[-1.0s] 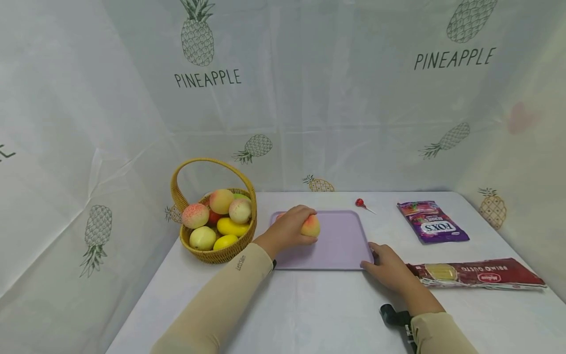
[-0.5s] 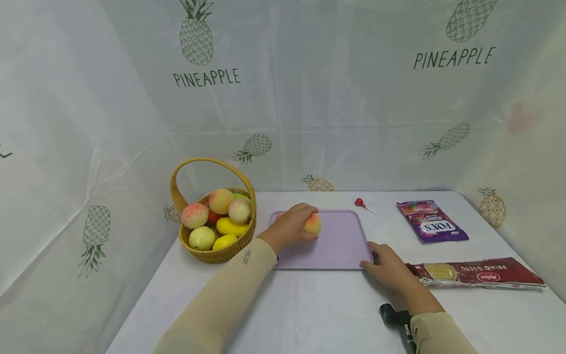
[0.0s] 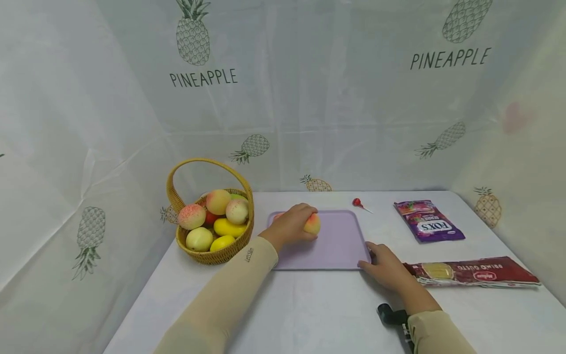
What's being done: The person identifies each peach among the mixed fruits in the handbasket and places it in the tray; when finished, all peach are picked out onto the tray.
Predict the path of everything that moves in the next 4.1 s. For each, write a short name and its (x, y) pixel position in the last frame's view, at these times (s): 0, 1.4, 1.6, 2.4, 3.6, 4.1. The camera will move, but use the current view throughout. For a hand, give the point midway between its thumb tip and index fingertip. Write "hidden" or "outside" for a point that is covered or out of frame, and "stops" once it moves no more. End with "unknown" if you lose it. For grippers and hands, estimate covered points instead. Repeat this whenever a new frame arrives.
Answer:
left hand: (319, 226) (319, 224) (318, 225) (316, 223) (305, 217) (266, 208)

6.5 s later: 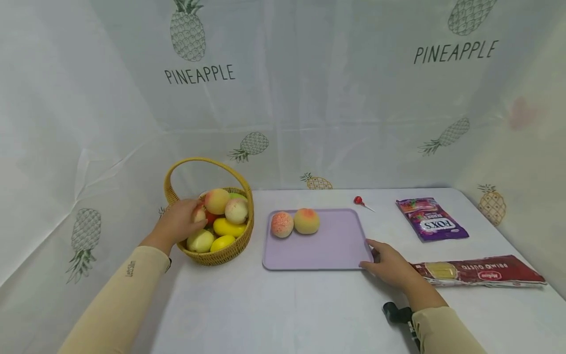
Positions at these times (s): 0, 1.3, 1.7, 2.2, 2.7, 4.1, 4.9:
pink speckled peach: (194, 215) (192, 218) (189, 220) (189, 221) (193, 220) (236, 218) (263, 219)
left hand: (202, 213) (200, 217) (197, 218) (196, 219) (199, 218) (245, 217) (273, 219)

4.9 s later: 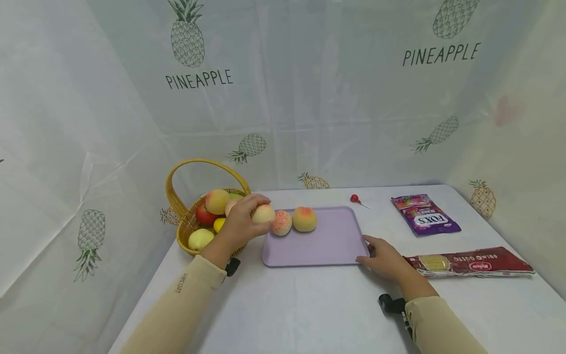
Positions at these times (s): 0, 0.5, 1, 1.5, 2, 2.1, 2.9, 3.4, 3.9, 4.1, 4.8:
pink speckled peach: (262, 214) (284, 219) (305, 220) (318, 221) (328, 225) (330, 225) (342, 228) (340, 225) (339, 225) (337, 225) (340, 233)
left hand: (271, 216) (294, 220) (315, 222) (331, 223) (340, 227) (342, 227) (354, 231) (353, 229) (349, 227) (348, 227) (341, 235)

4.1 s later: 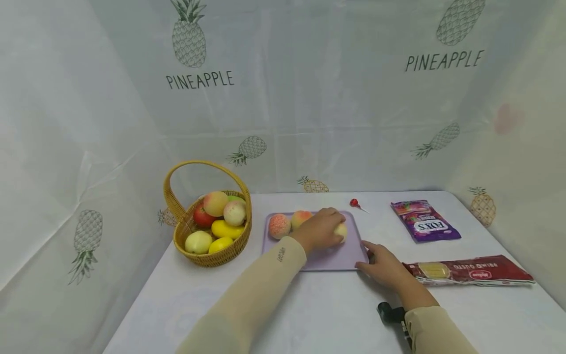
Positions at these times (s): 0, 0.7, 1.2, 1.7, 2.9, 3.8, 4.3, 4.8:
left hand: (348, 232) (341, 240) (318, 231) (288, 224) (246, 210) (243, 212) (244, 216) (245, 217)

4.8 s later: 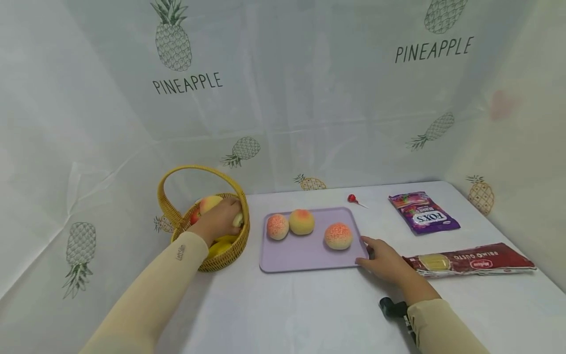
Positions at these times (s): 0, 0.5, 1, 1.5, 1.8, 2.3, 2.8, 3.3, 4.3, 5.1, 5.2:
pale cream peach: (234, 217) (231, 216) (227, 217) (222, 219) (219, 220) (223, 224) (238, 230) (256, 235) (274, 245) (278, 249) (279, 249)
left hand: (241, 219) (238, 218) (234, 218) (229, 219) (227, 221) (232, 225) (248, 231) (265, 237) (282, 248) (288, 252) (288, 252)

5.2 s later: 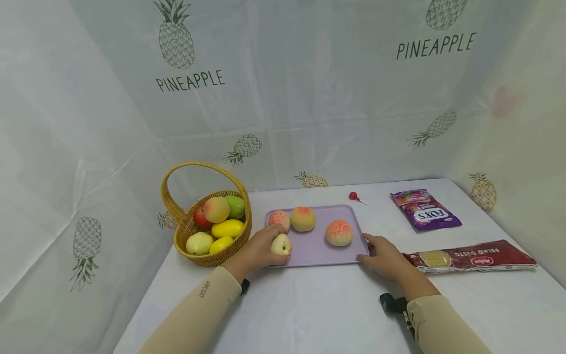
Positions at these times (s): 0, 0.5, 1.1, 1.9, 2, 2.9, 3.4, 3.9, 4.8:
left hand: (289, 248) (293, 251) (292, 249) (285, 249) (282, 249) (257, 233) (242, 224) (230, 208) (222, 200)

